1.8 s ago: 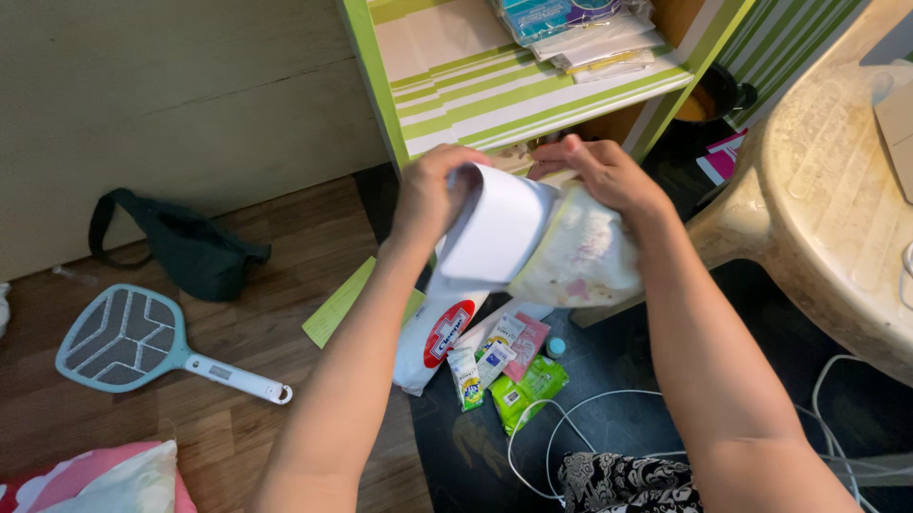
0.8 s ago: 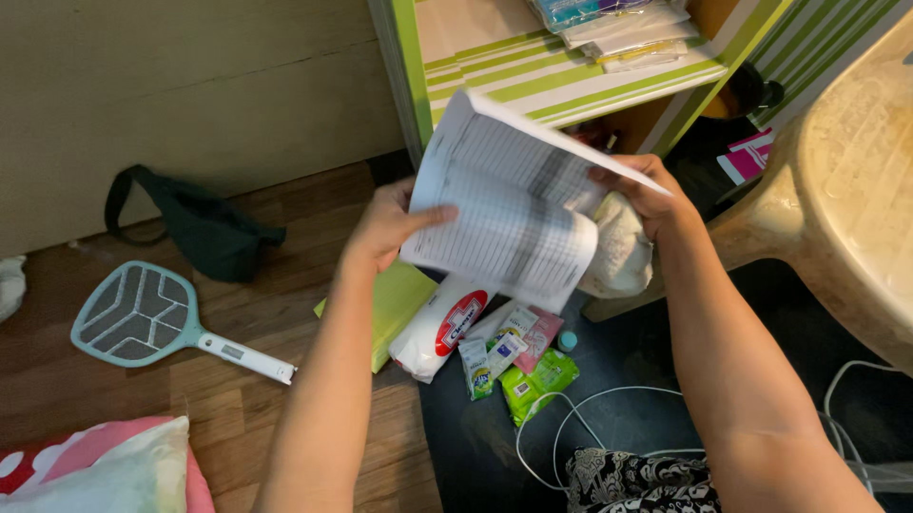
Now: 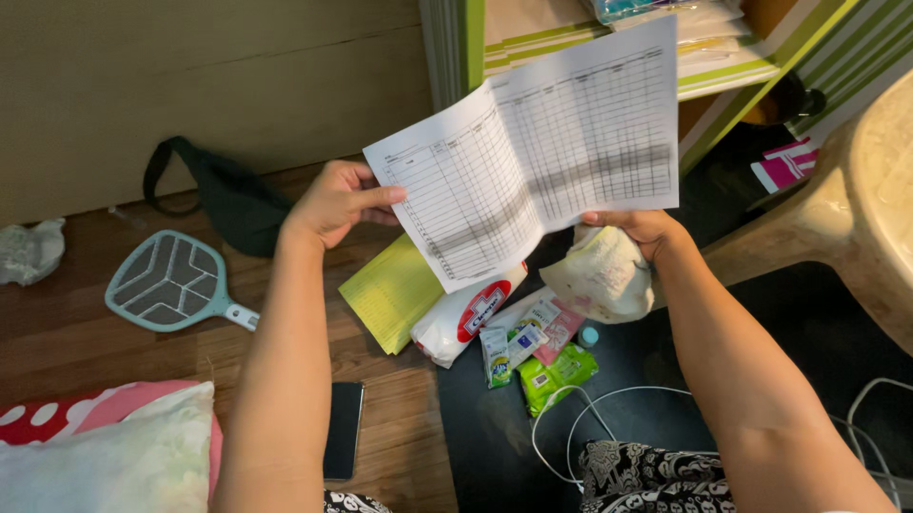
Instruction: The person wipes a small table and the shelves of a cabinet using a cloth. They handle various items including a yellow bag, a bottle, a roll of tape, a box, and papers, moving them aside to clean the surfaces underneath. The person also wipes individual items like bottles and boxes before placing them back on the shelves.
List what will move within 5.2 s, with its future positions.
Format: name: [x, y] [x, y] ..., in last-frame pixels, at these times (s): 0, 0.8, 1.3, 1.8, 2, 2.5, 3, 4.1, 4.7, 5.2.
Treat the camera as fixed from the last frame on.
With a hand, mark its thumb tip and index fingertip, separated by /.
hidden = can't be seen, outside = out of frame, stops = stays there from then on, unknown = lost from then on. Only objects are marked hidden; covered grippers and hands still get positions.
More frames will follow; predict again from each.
pale cleaning cloth with yellow trim: [605, 274] [602, 280] [570, 279] [573, 255] [565, 216] [671, 101] [634, 101] [631, 108] [691, 164] [678, 133]
white printed form sheet: [528, 157] [492, 183] [443, 252] [408, 263] [396, 261] stops
blue packets in clear plastic bag: [635, 7] [635, 7] [635, 7] [635, 7] [635, 7] [635, 7] [635, 7] outside [602, 135] [547, 197]
left hand: [399, 197]/[404, 187] [452, 159]/[494, 157] [437, 241]/[436, 228] [443, 290]/[435, 273] [542, 247]/[532, 229] [598, 90]/[601, 73] outside outside [539, 188]/[548, 150] [526, 204]/[524, 188]
right hand: [589, 217]/[583, 205] [581, 203]/[547, 210] [526, 215]/[518, 226] [566, 175]/[561, 189] [577, 138]/[560, 145] [664, 99]/[689, 56] [631, 95]/[667, 50] [627, 105]/[667, 53] [692, 118]/[663, 90] [674, 99]/[698, 71]

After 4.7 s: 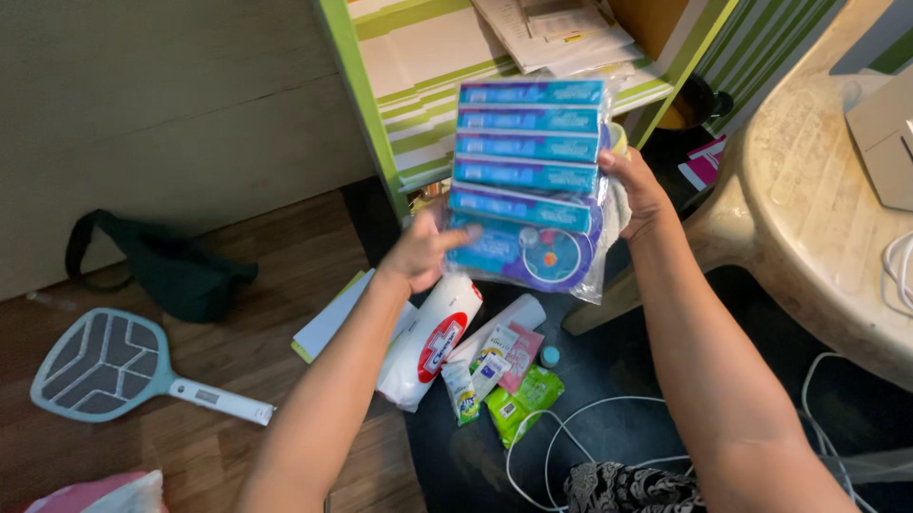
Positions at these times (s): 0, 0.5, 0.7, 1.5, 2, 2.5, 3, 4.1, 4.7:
pale cleaning cloth with yellow trim: [616, 192] [599, 165] [493, 184] [554, 279] [550, 289] [560, 318] [548, 277] [537, 310] [525, 268]
blue packets in clear plastic bag: [528, 178] [487, 244] [494, 272] [462, 279] [477, 242] [480, 270] [425, 245] [452, 311] [450, 328]
left hand: [480, 234]/[483, 194] [468, 252]/[467, 233] [481, 268]/[474, 241] [377, 263]/[407, 205] [419, 220]/[429, 197] [444, 250]/[426, 219] [359, 216]/[365, 220] [418, 300]/[422, 300] [426, 295]/[374, 275]
right hand: [608, 152]/[579, 126] [589, 135]/[605, 107] [483, 211]/[482, 167] [528, 243]/[512, 230] [512, 267]/[490, 257] [490, 279]/[466, 271] [529, 246]/[505, 241] [497, 278]/[504, 285] [513, 239]/[504, 244]

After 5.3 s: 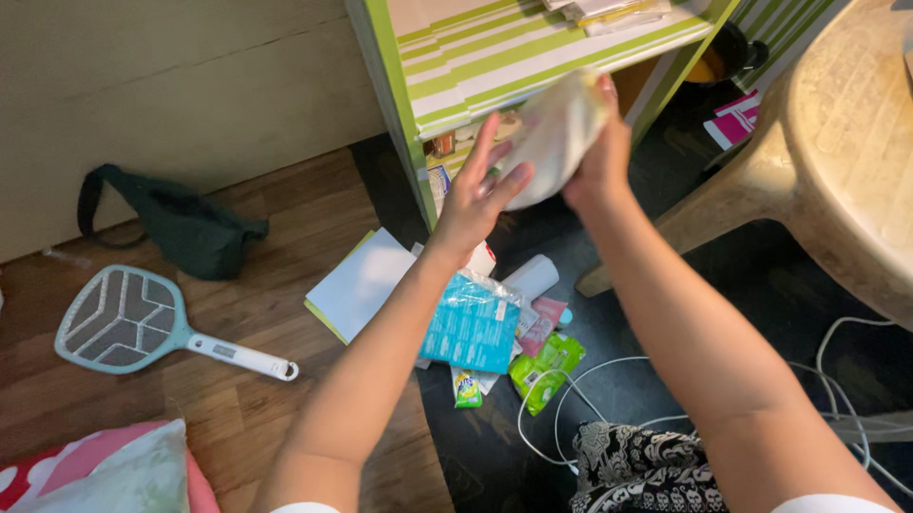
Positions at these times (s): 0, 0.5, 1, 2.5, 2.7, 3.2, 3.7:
pale cleaning cloth with yellow trim: [553, 140] [637, 65] [602, 86] [594, 82] [596, 81] [603, 165] [620, 202]
stack of papers and envelopes in plastic sleeves: [611, 10] [611, 10] [611, 10] outside outside outside [521, 175]
left hand: [520, 176]/[496, 128] [533, 105]/[530, 80] outside outside outside [506, 23]/[529, 32] [486, 187]/[492, 172]
right hand: [595, 93]/[568, 87] [651, 62]/[671, 34] [608, 93]/[610, 43] [601, 99]/[604, 46] [603, 98]/[604, 47] [606, 105]/[604, 92] [624, 140]/[586, 157]

